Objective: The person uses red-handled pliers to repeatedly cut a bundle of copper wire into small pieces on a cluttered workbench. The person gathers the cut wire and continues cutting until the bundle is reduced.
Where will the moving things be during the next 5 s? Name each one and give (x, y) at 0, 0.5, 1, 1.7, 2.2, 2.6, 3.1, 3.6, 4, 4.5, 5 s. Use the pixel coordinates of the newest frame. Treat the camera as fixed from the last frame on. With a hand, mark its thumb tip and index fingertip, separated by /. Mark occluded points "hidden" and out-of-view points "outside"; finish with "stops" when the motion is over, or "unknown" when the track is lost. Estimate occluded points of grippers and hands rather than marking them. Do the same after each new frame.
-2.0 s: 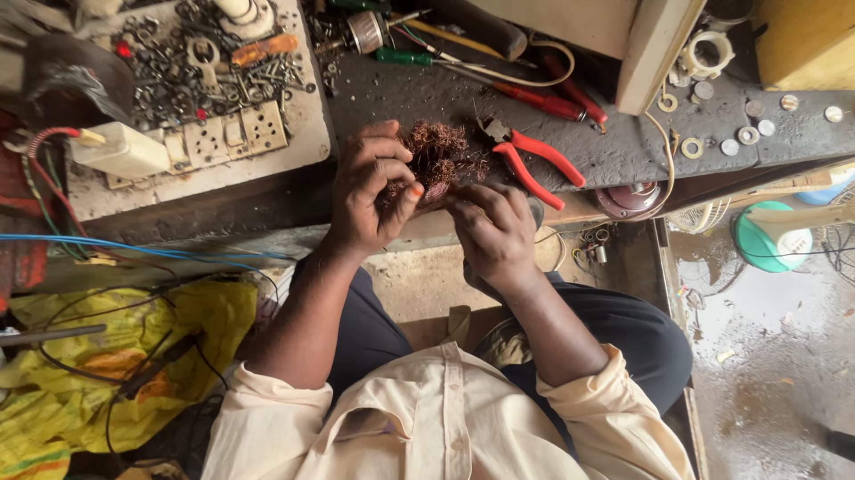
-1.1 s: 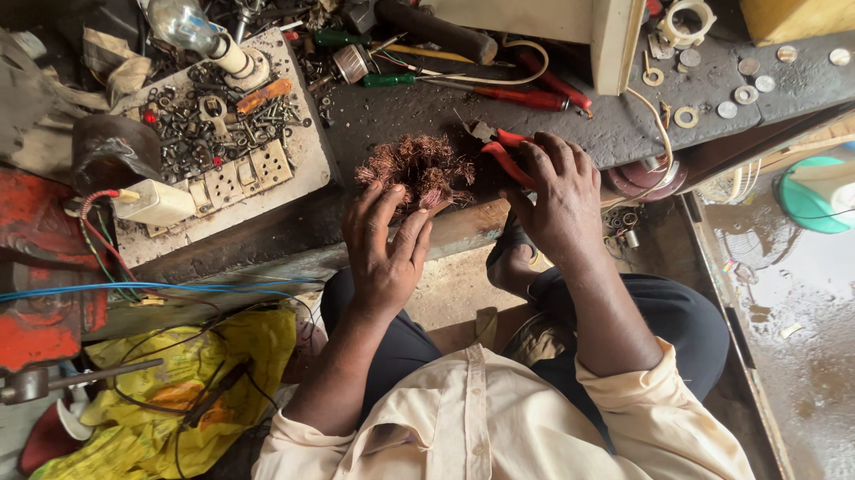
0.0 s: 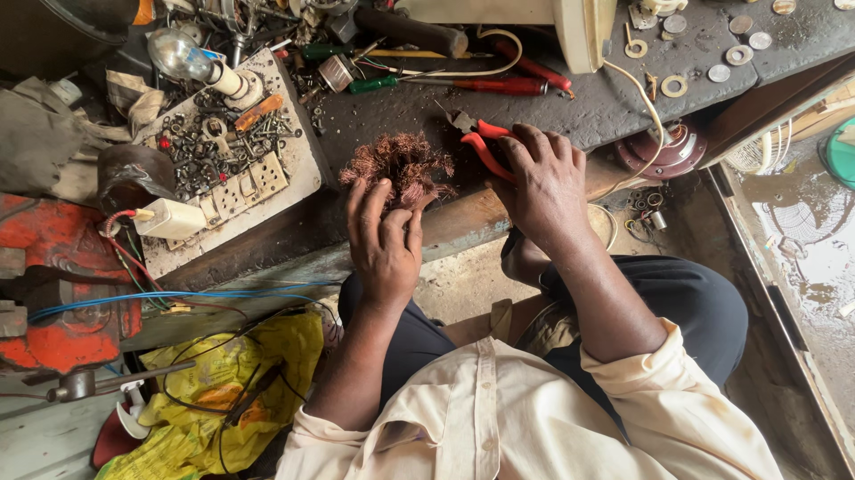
red-handled cutting pliers: (488, 139) (489, 144) (475, 231) (452, 254) (456, 280) (465, 279) (469, 275) (468, 267) (455, 250) (443, 241) (452, 237)
bundle of copper wire: (398, 169) (398, 169) (398, 169) (398, 169) (398, 169) (398, 169) (398, 169) (398, 169) (389, 179) stops
left hand: (421, 211)/(404, 212) (420, 214)/(408, 210) (420, 211)/(411, 213) (436, 254)/(394, 227) (434, 273)/(432, 258) (385, 111)/(381, 104) (371, 92)/(378, 90) (359, 124)/(358, 101) (393, 219)/(363, 148) (395, 217)/(360, 151) (410, 243)/(360, 149)
right hand: (493, 186)/(501, 135) (491, 177)/(519, 123) (478, 260)/(467, 219) (467, 277)/(468, 263) (483, 306)/(467, 281) (494, 299)/(481, 268) (501, 297)/(491, 272) (489, 287)/(489, 267) (478, 270)/(479, 255) (467, 257)/(470, 240) (475, 250)/(476, 238)

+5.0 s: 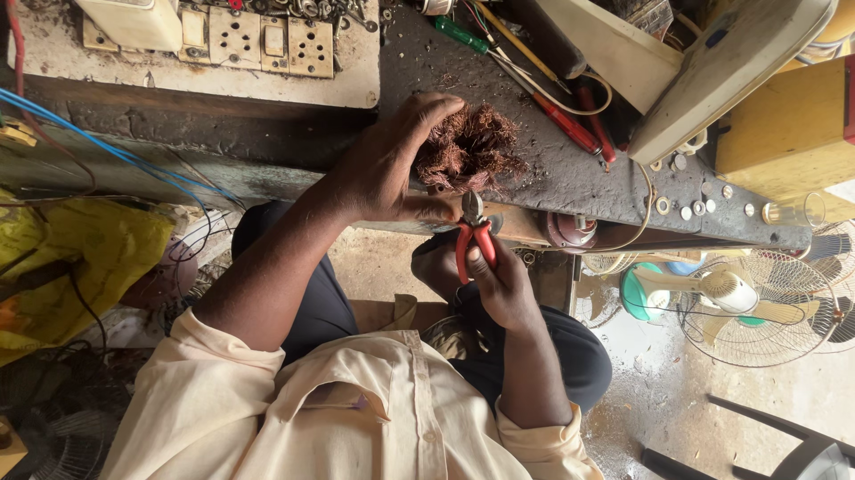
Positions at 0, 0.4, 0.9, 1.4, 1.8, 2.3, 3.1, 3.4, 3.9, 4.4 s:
left hand: (456, 224)/(454, 100) (457, 218)/(453, 88) (458, 208)/(448, 88) (461, 211)/(446, 93) (457, 212)/(450, 96) (455, 215)/(446, 100) (460, 212)/(439, 82) (459, 214)/(441, 83) (451, 230)/(445, 84) (456, 213)/(430, 77)
right hand: (470, 252)/(465, 239) (458, 238)/(445, 232) (452, 248)/(448, 235) (443, 247)/(443, 237) (445, 242)/(440, 230) (455, 252)/(446, 233) (449, 247)/(445, 239) (440, 242)/(444, 236) (438, 241)/(434, 236) (451, 267)/(451, 242)

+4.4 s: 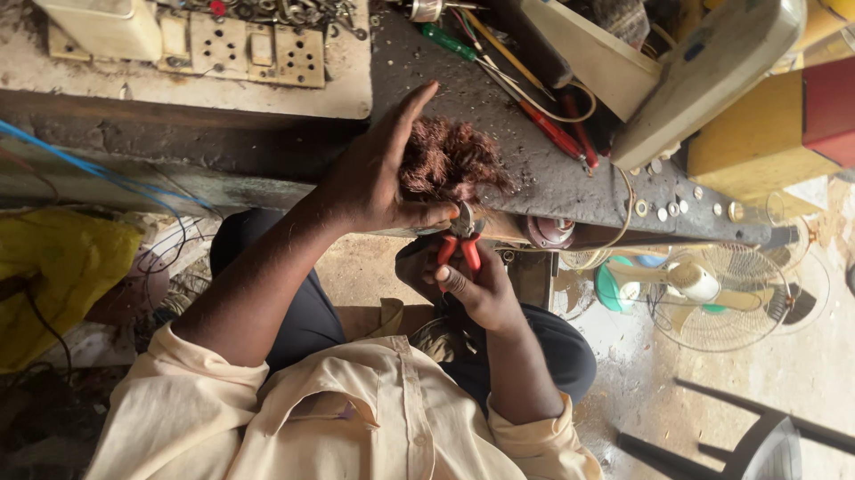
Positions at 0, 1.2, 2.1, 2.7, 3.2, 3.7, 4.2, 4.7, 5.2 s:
red-handled cutting pliers: (461, 243) (465, 235) (452, 237) (462, 230) (456, 235) (445, 239) (434, 238) (453, 234) (449, 229)
bundle of copper wire: (448, 159) (466, 157) (468, 156) (466, 157) (464, 163) (463, 164) (464, 156) (464, 162) (476, 180)
left hand: (450, 219)/(423, 85) (464, 204)/(450, 168) (463, 195)/(448, 171) (461, 198)/(445, 175) (459, 205)/(446, 179) (455, 208)/(444, 183) (456, 200)/(446, 176) (455, 198)/(443, 180) (513, 160)/(487, 92)
right hand: (444, 271)/(442, 247) (449, 253)/(451, 236) (442, 252)/(430, 248) (458, 254)/(443, 241) (442, 244)/(444, 222) (426, 243)/(428, 239) (414, 254)/(412, 245) (451, 262)/(443, 246) (438, 246)/(434, 233)

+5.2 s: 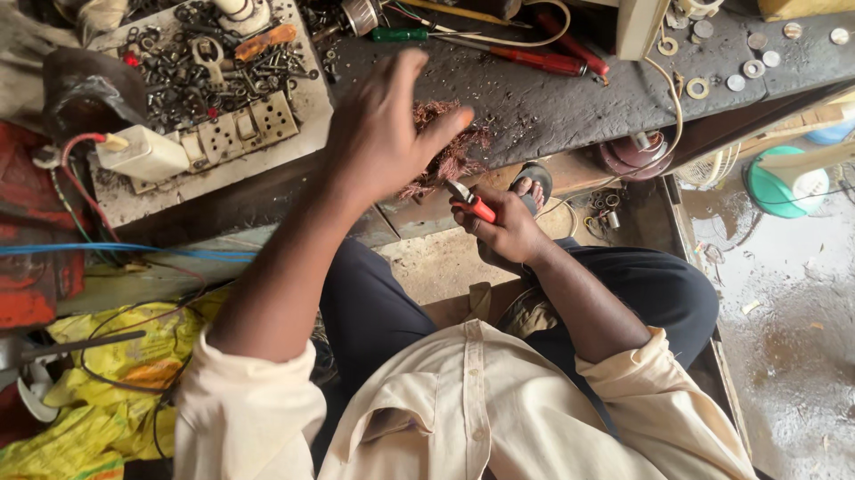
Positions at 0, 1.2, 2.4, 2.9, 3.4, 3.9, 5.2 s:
red-handled cutting pliers: (472, 201) (463, 215) (468, 215) (481, 199) (487, 200) (501, 222) (494, 241)
bundle of copper wire: (444, 149) (439, 162) (442, 167) (444, 150) (444, 151) (444, 151) (456, 156)
left hand: (468, 115)/(420, 58) (496, 92)/(447, 122) (511, 95)/(471, 113) (499, 86)/(487, 85) unknown
right hand: (465, 222)/(459, 210) (450, 223)/(452, 203) (458, 211)/(461, 198) (469, 206)/(474, 190) (468, 201)/(480, 178) (493, 241)/(489, 246) (493, 281)/(486, 257)

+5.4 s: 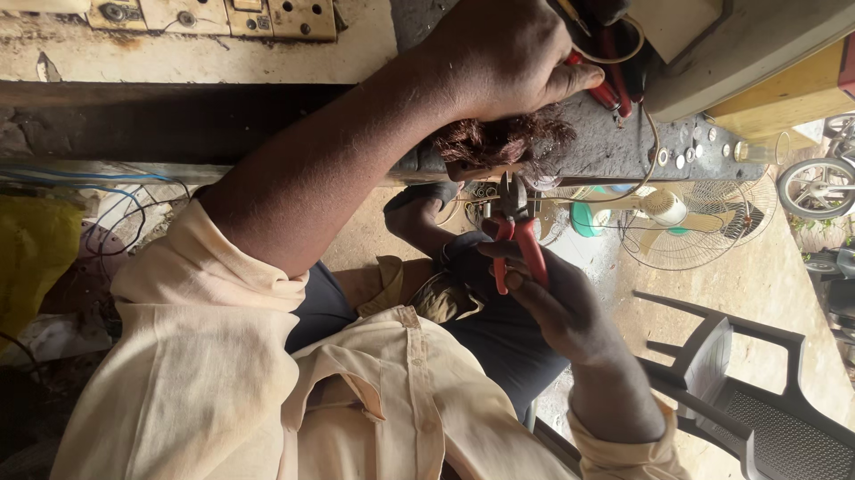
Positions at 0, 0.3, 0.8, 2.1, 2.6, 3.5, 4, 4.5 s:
red-handled cutting pliers: (517, 235) (516, 230) (517, 225) (476, 229) (468, 220) (483, 230) (480, 237) (459, 239)
bundle of copper wire: (500, 141) (498, 146) (503, 145) (475, 162) (466, 154) (478, 157) stops
left hand: (595, 79)/(542, 72) (598, 92)/(537, 76) (602, 85)/(547, 76) (580, 123)/(518, 113) (578, 107)/(541, 101) (571, 110)/(506, 107) (570, 110)/(501, 108) (574, 96)/(507, 96)
right hand: (516, 278)/(491, 247) (522, 273)/(490, 249) (509, 251)/(495, 240) (445, 237)/(452, 223) (429, 211)/(451, 202) (453, 242)/(475, 216) (453, 222)/(481, 208) (443, 245)/(458, 222)

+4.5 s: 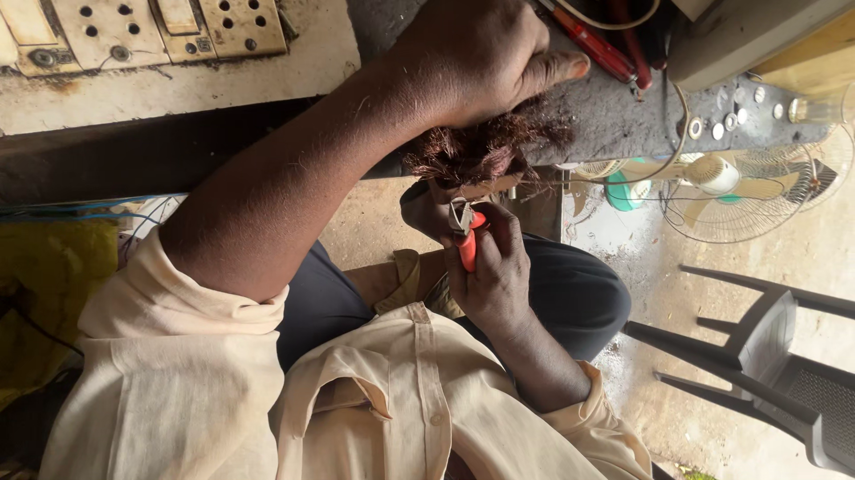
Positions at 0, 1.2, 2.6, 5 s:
red-handled cutting pliers: (465, 233) (501, 254) (515, 257) (487, 243)
bundle of copper wire: (481, 151) (491, 164) (491, 167) hidden
left hand: (584, 70)/(508, 75) (603, 95)/(528, 81) (603, 99)/(540, 78) unknown
right hand: (448, 240)/(463, 215) (498, 300)/(486, 267) (541, 293)/(509, 257) (453, 275)/(464, 265)

